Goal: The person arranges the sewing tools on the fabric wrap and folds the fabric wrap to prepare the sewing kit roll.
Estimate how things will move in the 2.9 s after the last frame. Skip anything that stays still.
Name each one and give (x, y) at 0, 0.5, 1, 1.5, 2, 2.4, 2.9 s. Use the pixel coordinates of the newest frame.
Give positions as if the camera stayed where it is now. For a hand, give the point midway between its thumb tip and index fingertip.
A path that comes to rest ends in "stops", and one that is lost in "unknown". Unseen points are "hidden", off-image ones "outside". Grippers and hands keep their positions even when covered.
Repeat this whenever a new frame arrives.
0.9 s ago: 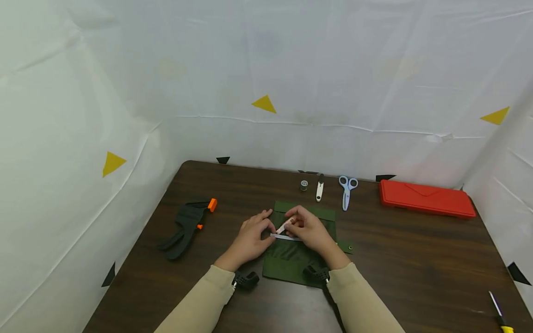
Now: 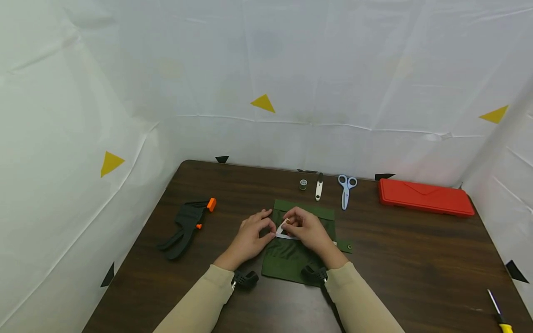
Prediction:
right hand: (283, 220) (283, 220) (282, 221) (281, 221) (283, 220) (297, 209) (311, 195)

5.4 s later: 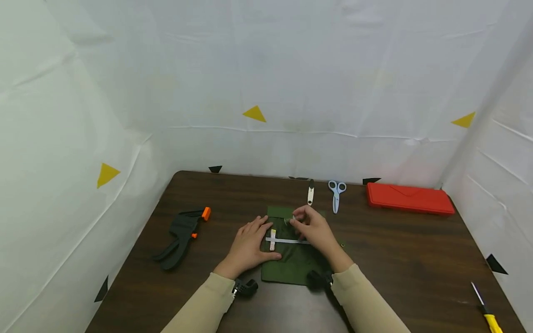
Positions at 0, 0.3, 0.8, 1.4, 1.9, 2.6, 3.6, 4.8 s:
small green thread spool: (289, 222) (286, 227) (286, 230) (286, 230) (286, 232) (286, 236) stops
right hand: (291, 215) (291, 221) (290, 223) (289, 223) (288, 224) (287, 229) (288, 230) (285, 233)

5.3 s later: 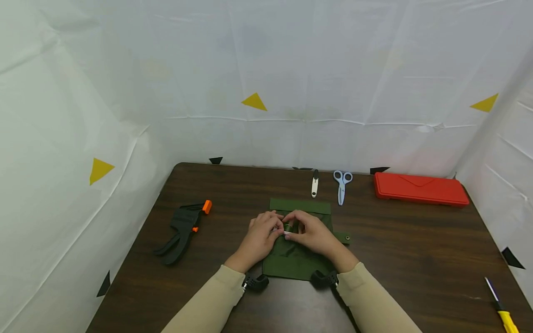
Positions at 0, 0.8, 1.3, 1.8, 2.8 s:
right hand: (285, 226) (285, 231) (285, 228) (286, 225) (318, 186)

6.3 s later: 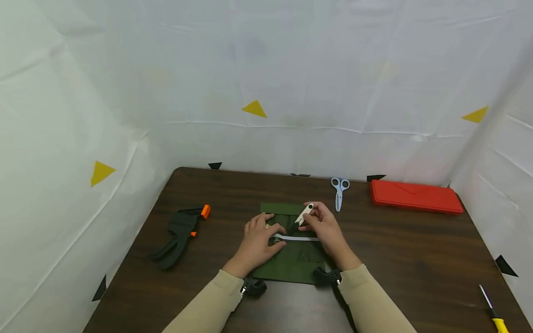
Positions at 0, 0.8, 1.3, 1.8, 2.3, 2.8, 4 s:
white thread snips: (303, 216) (300, 217) (297, 220) (292, 223) (290, 228) (289, 235) (289, 238)
right hand: (304, 207) (303, 207) (299, 209) (294, 214) (293, 215) (291, 220) (305, 208)

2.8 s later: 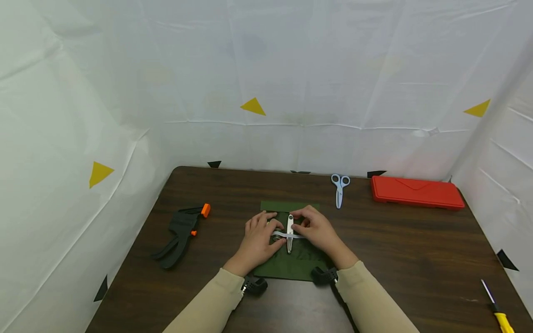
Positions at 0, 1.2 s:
right hand: (292, 217) (305, 206)

